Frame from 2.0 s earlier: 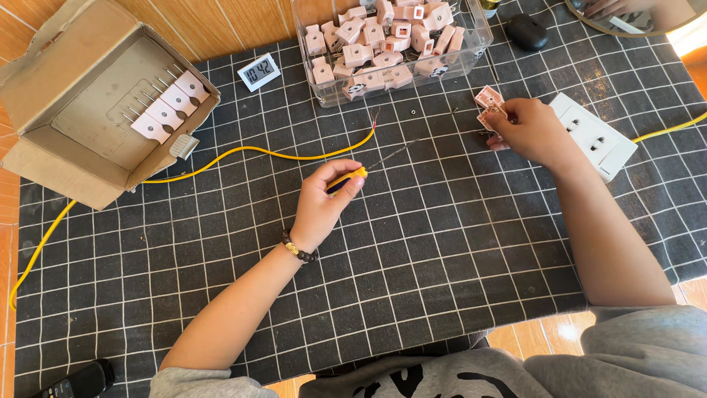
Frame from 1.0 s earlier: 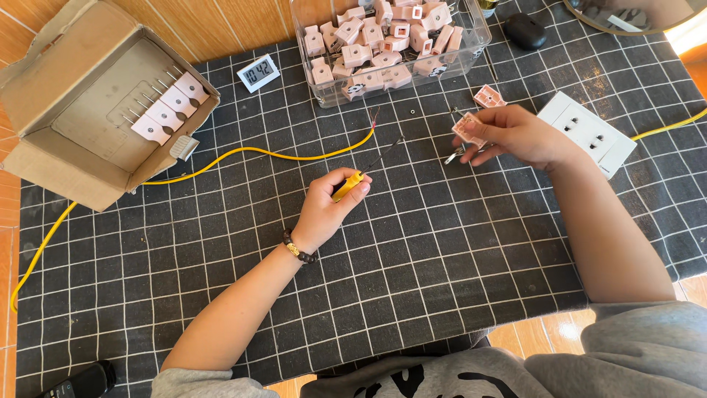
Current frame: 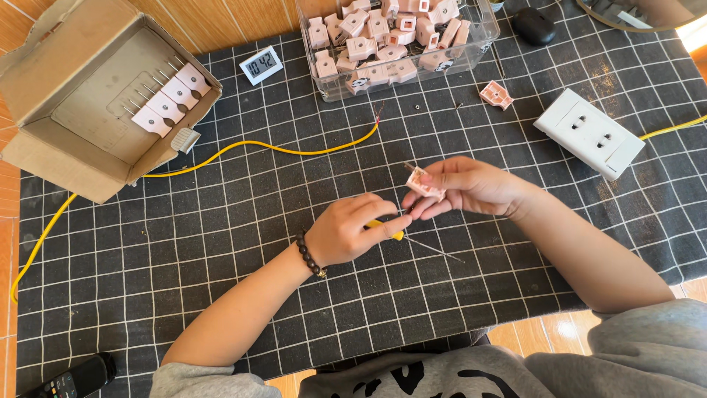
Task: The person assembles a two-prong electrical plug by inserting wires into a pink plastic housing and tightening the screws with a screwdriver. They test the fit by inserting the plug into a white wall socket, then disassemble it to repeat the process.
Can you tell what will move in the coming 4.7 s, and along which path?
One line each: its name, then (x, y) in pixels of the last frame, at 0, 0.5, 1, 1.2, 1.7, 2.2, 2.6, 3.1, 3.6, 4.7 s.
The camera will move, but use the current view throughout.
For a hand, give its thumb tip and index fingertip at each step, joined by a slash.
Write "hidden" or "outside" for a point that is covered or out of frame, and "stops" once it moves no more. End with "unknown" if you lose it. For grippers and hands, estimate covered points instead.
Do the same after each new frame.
yellow and blue screwdriver: (403, 237) (385, 206) (387, 202) (370, 185) (379, 176) (377, 176) (378, 177) (376, 181) (373, 169) (328, 157)
pink plug base with prongs: (425, 185) (409, 197) (410, 209) (410, 195) (435, 144) (433, 145) (432, 147) (427, 153) (487, 97) (408, 193)
pink plug cover: (496, 95) (496, 95) (496, 95) (496, 95) (496, 95) (496, 95) (496, 95) (496, 95) (498, 93) (386, 193)
metal plug prong: (401, 212) (392, 206) (394, 203) (393, 189) (422, 133) (421, 132) (420, 134) (413, 144) hidden (395, 175)
left hand: (395, 223)/(409, 219) (384, 206)/(388, 202) (383, 201)/(385, 199) (373, 192)/(374, 177) (371, 187)/(371, 172) (365, 185)/(370, 175) (371, 187)/(376, 175) (370, 190)/(378, 171) (365, 179)/(375, 168) (397, 215)/(386, 171)
right hand: (422, 178)/(406, 194) (404, 199)/(397, 206) (400, 216)/(398, 220) (404, 200)/(398, 200) (428, 148)/(425, 138) (426, 150)/(425, 139) (424, 152)/(425, 138) (424, 160)/(424, 146) (477, 96)/(486, 96) (404, 189)/(393, 187)

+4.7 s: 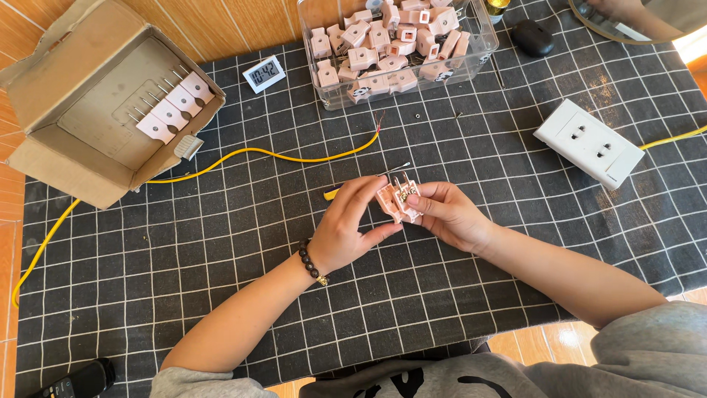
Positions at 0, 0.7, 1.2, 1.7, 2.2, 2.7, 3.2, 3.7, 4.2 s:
pink plug base with prongs: (409, 201) (431, 163) (412, 186) (397, 201) (399, 208) (431, 124) (401, 220) (445, 160) (419, 150)
pink plug cover: (388, 202) (357, 170) (383, 197) (389, 203) (394, 207) (429, 124) (398, 221) (443, 160) (418, 149)
metal plug prong: (397, 182) (425, 142) (406, 165) hidden hidden hidden hidden (440, 140) (416, 127)
left hand: (398, 224)/(388, 179) (369, 185)/(353, 152) (392, 213)/(383, 178) (400, 221)/(393, 186) (407, 228)/(401, 191) (387, 205)/(387, 182) (374, 192)/(379, 175) (390, 211)/(404, 195) (391, 205)/(397, 202)
right hand: (405, 198)/(394, 195) (431, 157)/(419, 160) (409, 182)/(401, 175) (408, 195)/(384, 190) (391, 212)/(381, 198) (431, 130)/(431, 102) (399, 231)/(384, 217) (450, 154)/(432, 153) (418, 144)/(411, 146)

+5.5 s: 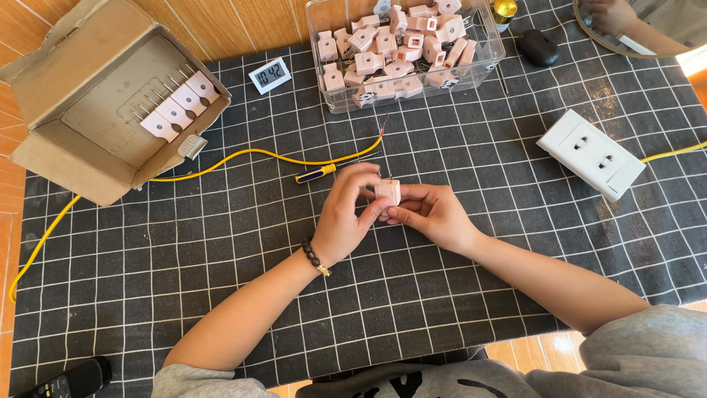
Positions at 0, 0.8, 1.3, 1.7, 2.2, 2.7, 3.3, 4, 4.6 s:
pink plug base with prongs: (389, 193) (378, 189) (378, 190) (379, 190) (382, 193) (384, 196) (395, 210) (385, 199) (388, 200)
pink plug cover: (386, 193) (375, 190) (376, 191) (377, 191) (380, 194) (382, 197) (393, 211) (382, 200) (386, 201)
left hand: (388, 197)/(380, 184) (372, 191)/(359, 158) (374, 192)/(363, 160) (374, 193)/(364, 163) (377, 196)/(368, 164) (379, 199)/(371, 166) (392, 211)/(392, 191) (382, 200)/(380, 184) (388, 204)/(383, 185)
right hand: (387, 213)/(380, 196) (410, 212)/(405, 210) (397, 221)/(392, 213) (406, 217)/(402, 216) (425, 200)/(426, 200) (429, 199)/(430, 199) (399, 200)/(393, 200) (398, 203)/(386, 195) (390, 216)/(387, 196)

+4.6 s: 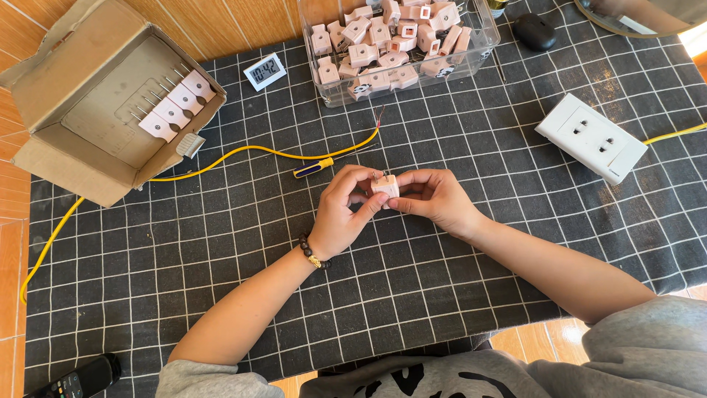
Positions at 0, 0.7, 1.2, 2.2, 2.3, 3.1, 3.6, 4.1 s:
yellow and blue screwdriver: (333, 160) (333, 160) (333, 160) (341, 159) (353, 158) (375, 171) stops
pink plug base with prongs: (386, 190) (387, 192) (388, 189) (439, 120) (438, 121) (427, 132) (422, 135) (418, 143)
pink plug cover: (383, 191) (385, 192) (385, 191) (438, 121) (437, 122) (424, 133) (418, 137) (414, 145)
metal plug prong: hidden hidden hidden (436, 100) (435, 101) (419, 113) (413, 118) (406, 126)
left hand: (385, 194)/(380, 176) (386, 195)/(385, 179) (386, 194)/(385, 177) (329, 167)/(341, 151) (337, 159)/(347, 152) (365, 183)/(367, 171) (367, 185)/(372, 171) (361, 179)/(376, 169)
right hand: (387, 206)/(385, 187) (387, 209)/(384, 190) (385, 207)/(383, 189) (431, 133)/(435, 123) (431, 135)/(434, 124) (416, 150)/(425, 132) (416, 152)/(431, 138) (410, 158)/(425, 144)

